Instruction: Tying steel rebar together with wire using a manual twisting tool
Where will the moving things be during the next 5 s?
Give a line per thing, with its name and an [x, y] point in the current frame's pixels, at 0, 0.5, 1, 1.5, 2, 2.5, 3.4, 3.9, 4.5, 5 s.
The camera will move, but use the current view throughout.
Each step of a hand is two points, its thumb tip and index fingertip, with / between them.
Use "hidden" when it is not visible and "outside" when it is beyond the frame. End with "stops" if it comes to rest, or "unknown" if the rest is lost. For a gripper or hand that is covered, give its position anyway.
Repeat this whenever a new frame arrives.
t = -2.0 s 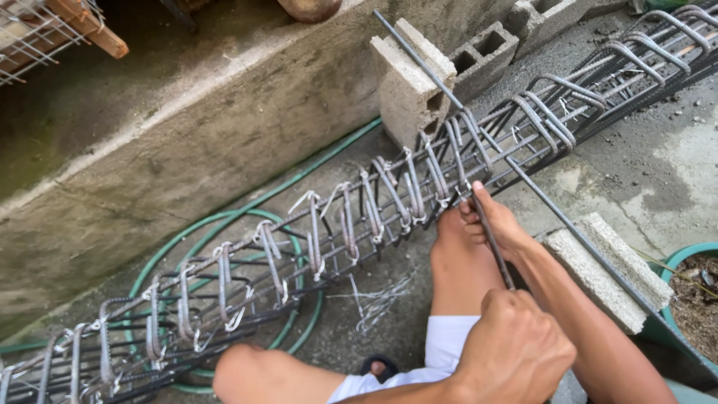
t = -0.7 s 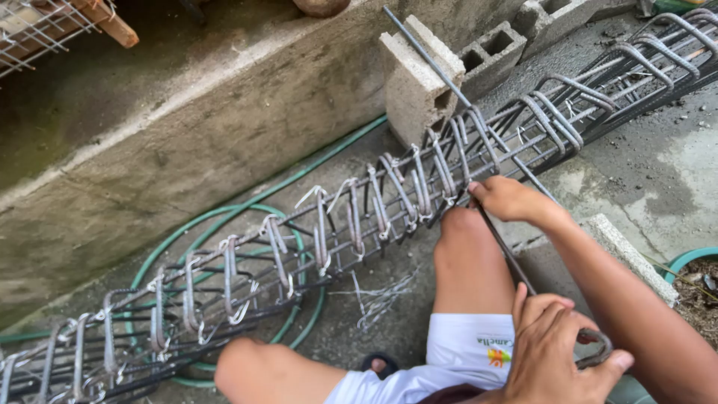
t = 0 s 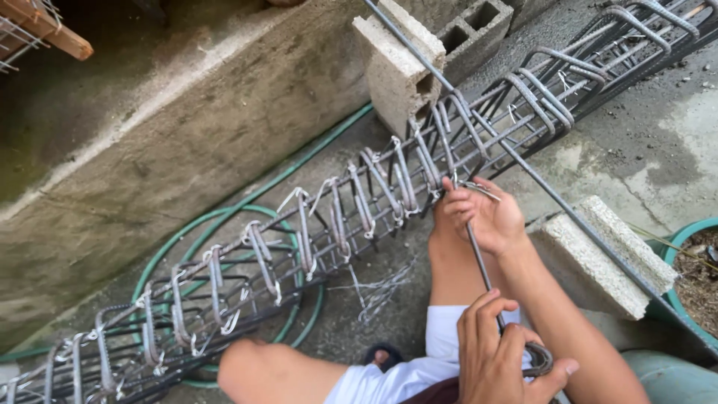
steel hook twisting tool with loop handle: [487, 281] [488, 276] [482, 274] [463, 283] [480, 279] [471, 285] [480, 280] [475, 282] stops
silver tie wire: [471, 186] [459, 184] [460, 198] [450, 207] [458, 201] [464, 198] [458, 185] stops
left hand: [570, 364]/[534, 350] [556, 358]/[536, 347] [553, 358]/[523, 333] [506, 357]/[484, 339] [512, 364]/[505, 338] [489, 372]/[499, 329] [482, 361]/[491, 320] [512, 362]/[492, 334] [512, 368]/[500, 349] [519, 368]/[495, 342]
right hand: [476, 182]/[448, 181] [468, 176]/[458, 184] [464, 181]/[454, 187] [453, 189]/[438, 195] [461, 184]/[448, 198] [466, 185]/[454, 197] [471, 187]/[460, 193] [466, 188]/[458, 193] stops

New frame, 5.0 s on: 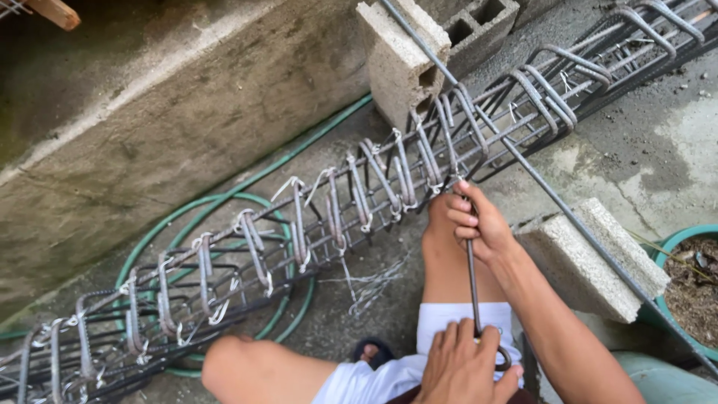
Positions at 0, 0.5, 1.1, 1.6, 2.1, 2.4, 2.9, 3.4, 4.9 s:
steel hook twisting tool with loop handle: [472, 278] [463, 268] [472, 272] [483, 273] [483, 269] [490, 272] [491, 272] [510, 272] [491, 256]
silver tie wire: [460, 180] [459, 178] [463, 176] [465, 176] [465, 176] [464, 177] [461, 179] [466, 177] [463, 203]
left hand: [515, 368]/[490, 341] [491, 351]/[456, 292] [492, 356]/[466, 319] [498, 359]/[496, 322] [499, 359]/[500, 335] [504, 366]/[517, 335] [521, 350]/[513, 331] [546, 350]/[561, 334] [516, 361]/[556, 340]

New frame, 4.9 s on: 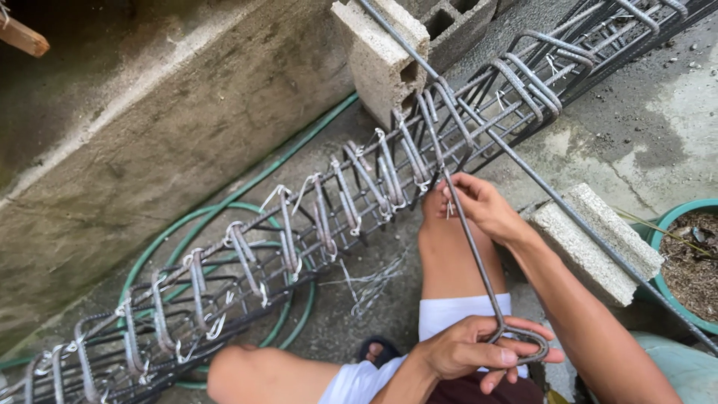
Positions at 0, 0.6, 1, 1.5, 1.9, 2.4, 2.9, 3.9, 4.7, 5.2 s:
steel hook twisting tool with loop handle: [477, 256] [469, 255] [465, 255] [465, 254] [464, 254] [463, 254] [466, 255] [469, 254] [465, 261] [463, 264]
silver tie wire: [449, 202] [445, 202] [436, 189] [442, 173] [442, 174] [442, 174] [445, 173] [448, 173] [447, 175] [447, 179]
left hand: [505, 363]/[546, 338] [494, 369]/[534, 349] [486, 366]/[527, 349] [481, 352]/[525, 347] [480, 352]/[523, 348] [480, 352]/[518, 347] [484, 352]/[526, 347] [489, 314]/[506, 332] [475, 311]/[482, 343] [481, 318]/[486, 340]
right hand: [447, 192]/[437, 191] [446, 196]/[443, 169] [433, 193]/[433, 173] [435, 187]/[434, 176] [432, 187]/[434, 177] [433, 186]/[432, 177] [441, 185]/[438, 177] stops

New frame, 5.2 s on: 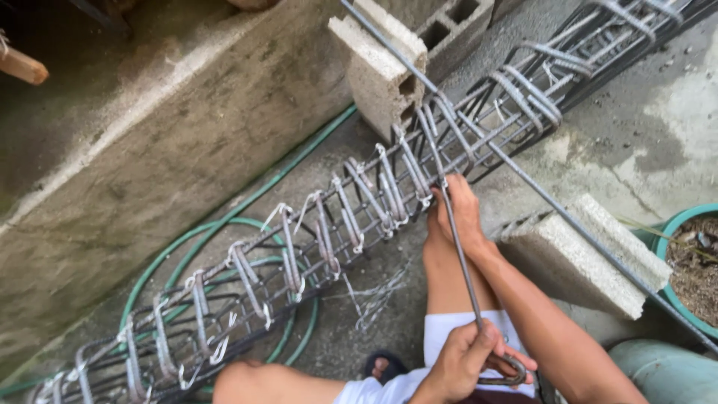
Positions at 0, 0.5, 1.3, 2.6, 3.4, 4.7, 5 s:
steel hook twisting tool with loop handle: [464, 269] [425, 291] [275, 346] [262, 372] [299, 326] [392, 280] [403, 266]
silver tie wire: [443, 184] [442, 180] [417, 195] stops
silver tie wire: hidden hidden hidden [355, 314] [400, 304] [434, 248] [432, 228]
left hand: [486, 324]/[492, 345] [441, 332]/[452, 323] [309, 359]/[326, 357] [306, 361]/[316, 377] [330, 324]/[339, 307] [423, 301]/[430, 306] [428, 277]/[435, 281]
right hand: [436, 190]/[437, 183] [437, 189]/[437, 182] [364, 322]/[364, 323] [362, 313]/[363, 308] [432, 292]/[452, 285] [459, 170]/[458, 130] [456, 167]/[459, 143]

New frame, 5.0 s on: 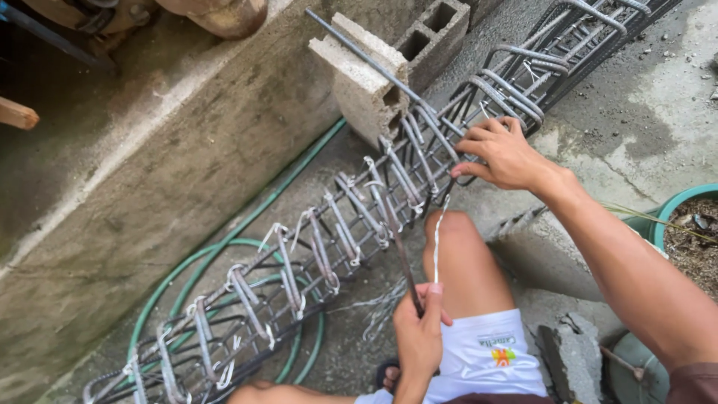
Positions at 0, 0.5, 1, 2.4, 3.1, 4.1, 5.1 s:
steel hook twisting tool with loop handle: [409, 281] [433, 224] [428, 199] [448, 200] [443, 199] [436, 265] [424, 278]
silver tie wire: [436, 241] [445, 216] [444, 198] [460, 195] [454, 196] [460, 189] [457, 161]
left hand: [436, 291]/[443, 294] [452, 249]/[454, 247] [443, 222]/[446, 220] [467, 216]/[470, 214] [456, 219]/[463, 217] [435, 301]/[429, 287] [423, 316]/[418, 297]
right hand: [456, 178]/[457, 153] [454, 172]/[450, 147] [464, 161]/[456, 137] [459, 169]/[465, 145] [480, 162]/[478, 173] [472, 134]/[464, 173] [464, 154]/[458, 168]

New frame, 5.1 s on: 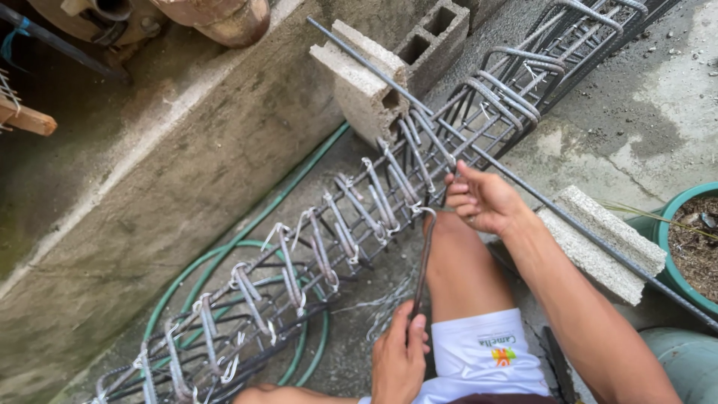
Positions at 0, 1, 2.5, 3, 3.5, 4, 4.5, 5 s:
steel hook twisting tool with loop handle: [421, 286] [467, 256] [469, 257] [458, 260] [462, 262] [459, 265] stops
left hand: [419, 324]/[415, 305] [465, 276]/[476, 260] [476, 289]/[457, 261] [475, 311]/[442, 267] [480, 324]/[448, 269] [475, 323]/[445, 270] [470, 323]/[444, 268] [475, 324]/[448, 272]
right hand: [461, 164]/[454, 177] [474, 167]/[452, 179] [471, 165]/[448, 185] [475, 180]/[456, 186] [470, 191]/[472, 195] [463, 191]/[475, 172] [471, 178]/[470, 168] [472, 192]/[467, 173]

